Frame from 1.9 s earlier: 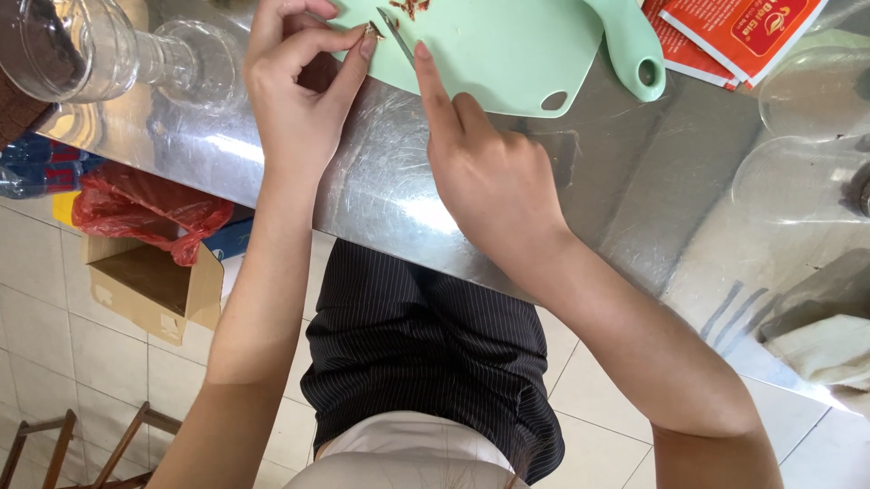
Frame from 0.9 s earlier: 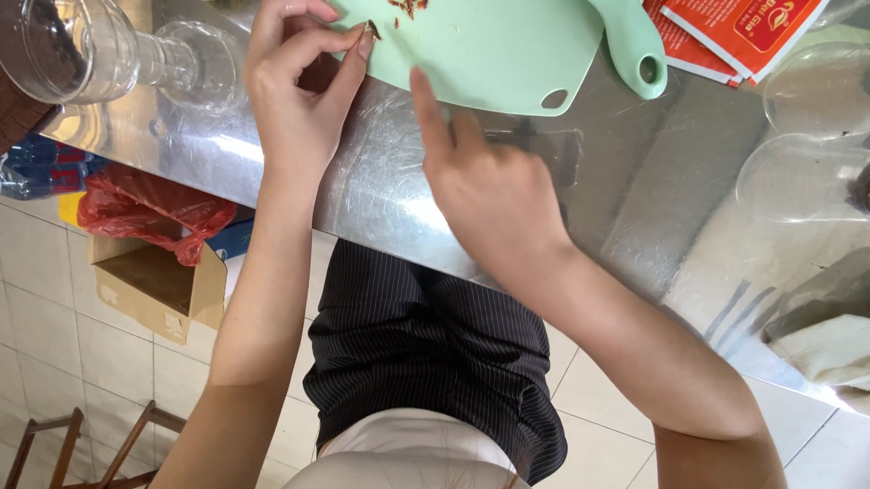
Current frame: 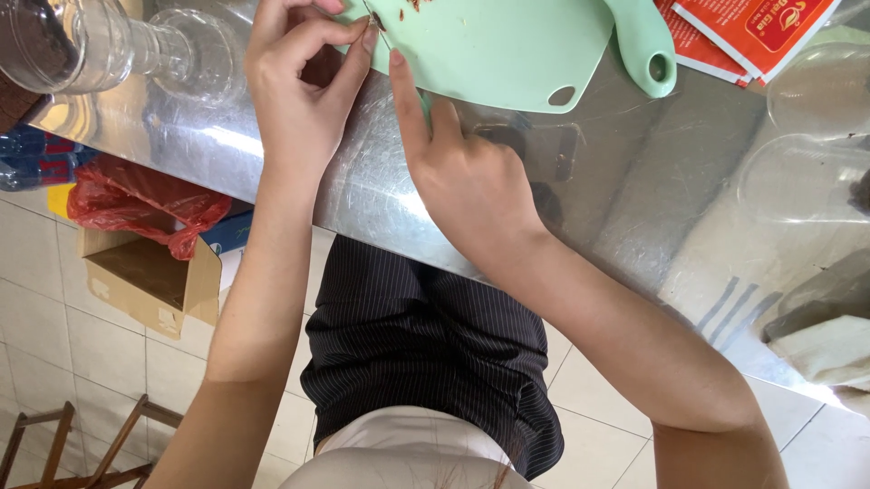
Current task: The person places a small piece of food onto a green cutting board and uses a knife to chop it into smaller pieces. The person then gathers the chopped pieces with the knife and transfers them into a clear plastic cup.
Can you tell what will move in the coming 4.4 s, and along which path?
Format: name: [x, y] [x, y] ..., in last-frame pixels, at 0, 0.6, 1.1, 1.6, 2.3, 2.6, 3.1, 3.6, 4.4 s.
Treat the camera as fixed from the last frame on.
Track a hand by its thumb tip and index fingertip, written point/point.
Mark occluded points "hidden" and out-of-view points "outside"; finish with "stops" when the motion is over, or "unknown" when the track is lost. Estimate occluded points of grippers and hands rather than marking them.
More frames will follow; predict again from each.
small knife with mint green handle: [396, 60] [400, 80] [406, 68] [391, 57] [405, 86] [402, 60] [395, 61] [402, 73] [400, 48]
right hand: [461, 132]/[397, 66] [455, 148]/[399, 84] [471, 135]/[405, 77] [455, 122]/[392, 63] [456, 151]/[407, 93] [462, 132]/[404, 66] [458, 133]/[392, 64] [460, 145]/[401, 78] [467, 118]/[405, 51]

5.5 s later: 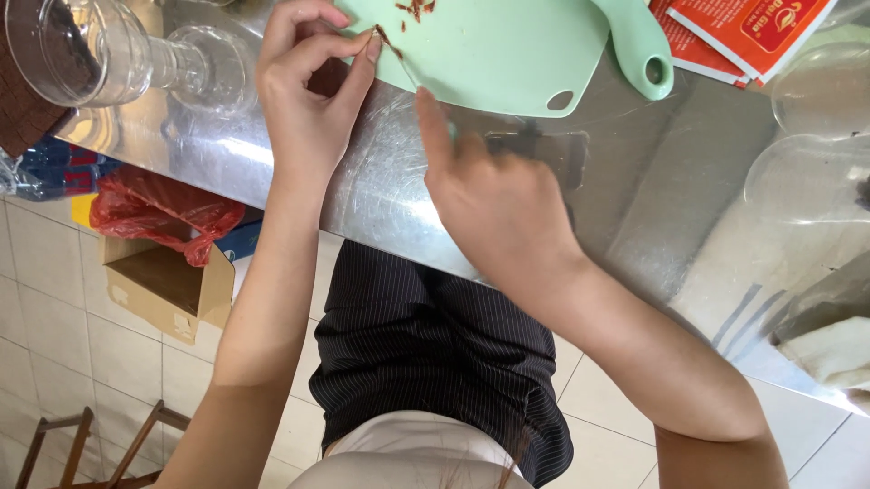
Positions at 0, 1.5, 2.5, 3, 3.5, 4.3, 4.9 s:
small knife with mint green handle: [421, 94] [418, 99] [400, 85] [440, 71] [404, 74] [422, 75] [417, 63]
left hand: [374, 35]/[375, 44] [372, 37]/[372, 47] [367, 35]/[365, 50] [364, 31]/[361, 43] [374, 37]/[367, 53] [363, 35]/[356, 54] [369, 32]/[359, 50]
right hand: [469, 156]/[427, 91] [462, 161]/[423, 100] [448, 149]/[399, 92] [480, 132]/[442, 75] [456, 140]/[403, 74] [467, 133]/[428, 79] [464, 131]/[421, 67]

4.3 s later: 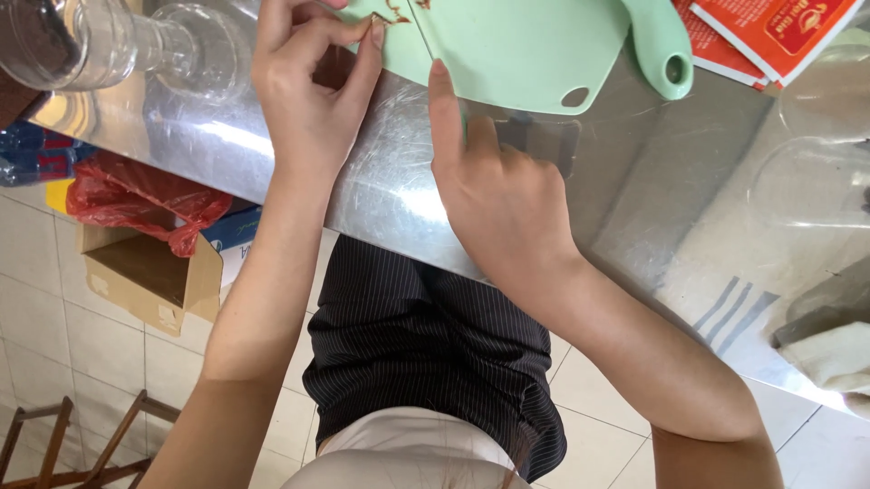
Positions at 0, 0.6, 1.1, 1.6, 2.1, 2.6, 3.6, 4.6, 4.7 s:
small knife with mint green handle: [436, 65] [431, 52] [417, 85] [426, 68] [414, 72] [419, 91] [434, 88] [413, 78] [415, 82]
right hand: [481, 128]/[442, 69] [477, 126]/[435, 57] [459, 145]/[421, 93] [461, 130]/[430, 70] [458, 140]/[415, 75] [458, 152]/[425, 102] [460, 146]/[438, 94] [457, 141]/[417, 83] [458, 144]/[419, 90]

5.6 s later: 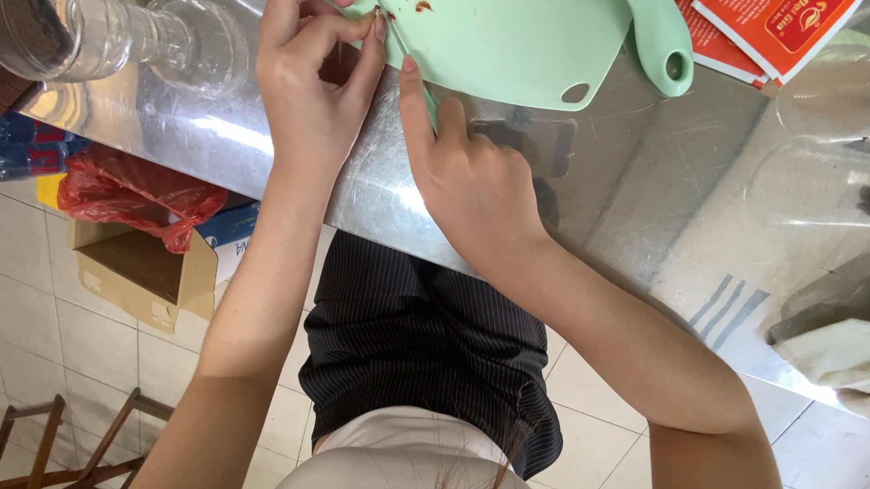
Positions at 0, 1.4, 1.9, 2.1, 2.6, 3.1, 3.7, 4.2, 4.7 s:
small knife with mint green handle: [411, 62] [418, 76] [415, 62] [412, 58] [417, 93] [393, 59] [391, 88] [405, 56] [410, 108]
small dark red piece of dried fruit: [379, 9] [383, 9] [376, 4] [368, 5] [353, 8] [339, 15] [356, 21] [372, 22] [366, 26]
left hand: [378, 15]/[370, 42] [379, 12]/[370, 41] [374, 10]/[366, 37] [368, 8]/[358, 38] [352, 8]/[337, 44] [337, 12]/[329, 48] [355, 23]/[345, 52] [368, 23]/[364, 47] [366, 27]/[358, 55]
right hand: [463, 129]/[413, 65] [460, 144]/[422, 82] [461, 122]/[426, 73] [453, 120]/[421, 69] [452, 144]/[429, 99] [422, 112]/[391, 62] [428, 149]/[399, 102] [425, 113]/[405, 60] [438, 163]/[421, 119]

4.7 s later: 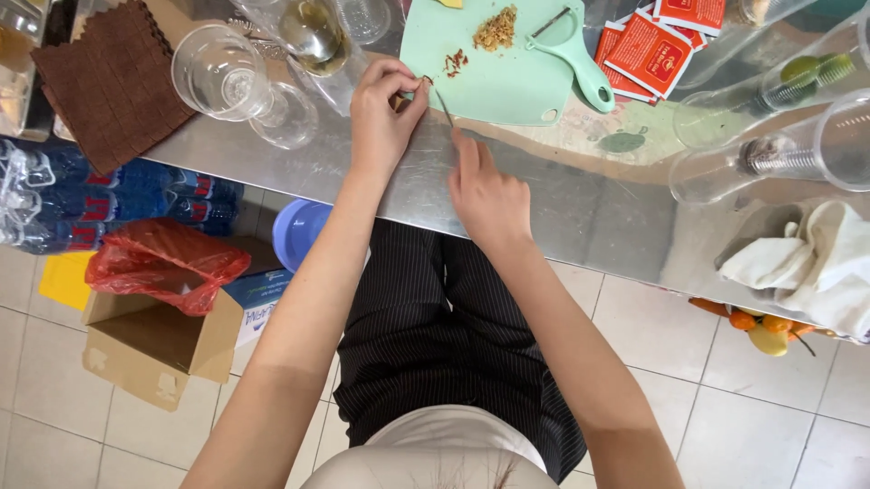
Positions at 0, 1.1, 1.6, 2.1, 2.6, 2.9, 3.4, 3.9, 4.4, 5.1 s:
small knife with mint green handle: [451, 126] [440, 107] [447, 123] [440, 116] [439, 109] [438, 109] [441, 104] [446, 132] [441, 118] [457, 116]
right hand: [468, 162]/[460, 131] [451, 144]/[448, 113] [463, 161]/[453, 128] [462, 158]/[447, 123] [449, 145]/[446, 114] [451, 149]/[445, 114] [448, 144]/[448, 114] [457, 167]/[454, 139] [458, 158]/[450, 126] [464, 152]/[465, 125]

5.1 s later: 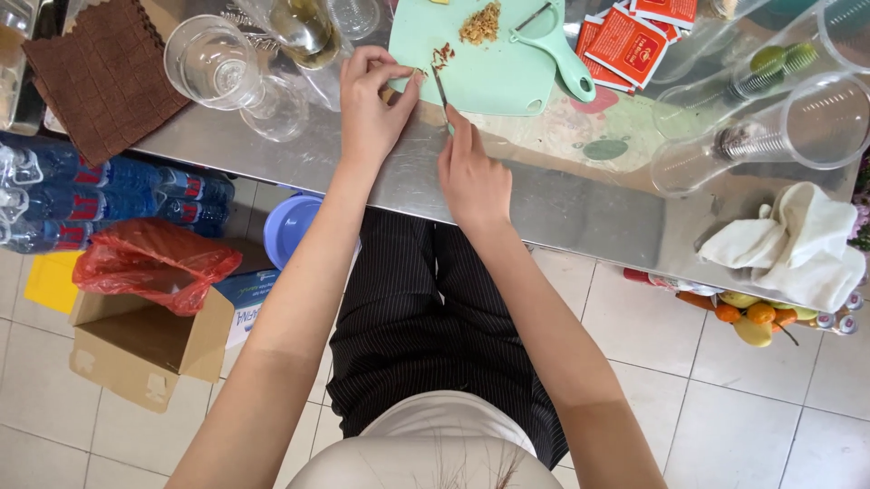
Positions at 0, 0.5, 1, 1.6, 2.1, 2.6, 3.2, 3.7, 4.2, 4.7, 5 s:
small knife with mint green handle: [444, 105] [431, 99] [438, 100] [434, 101] [430, 112] [440, 107] [433, 121] [429, 95] [440, 117] [432, 104] [443, 121]
left hand: [419, 75]/[413, 73] [415, 73]/[412, 80] [391, 66]/[403, 59] [418, 77]/[416, 80] [416, 79]/[411, 90] stops
right hand: [452, 140]/[452, 114] [438, 133]/[439, 107] [444, 135]/[445, 108] [443, 138]/[441, 107] [450, 150]/[439, 115] [454, 150]/[447, 117] [457, 162]/[442, 125] [446, 134]/[437, 103] [457, 157]/[447, 124] [451, 145]/[439, 112] [455, 159]/[450, 128]

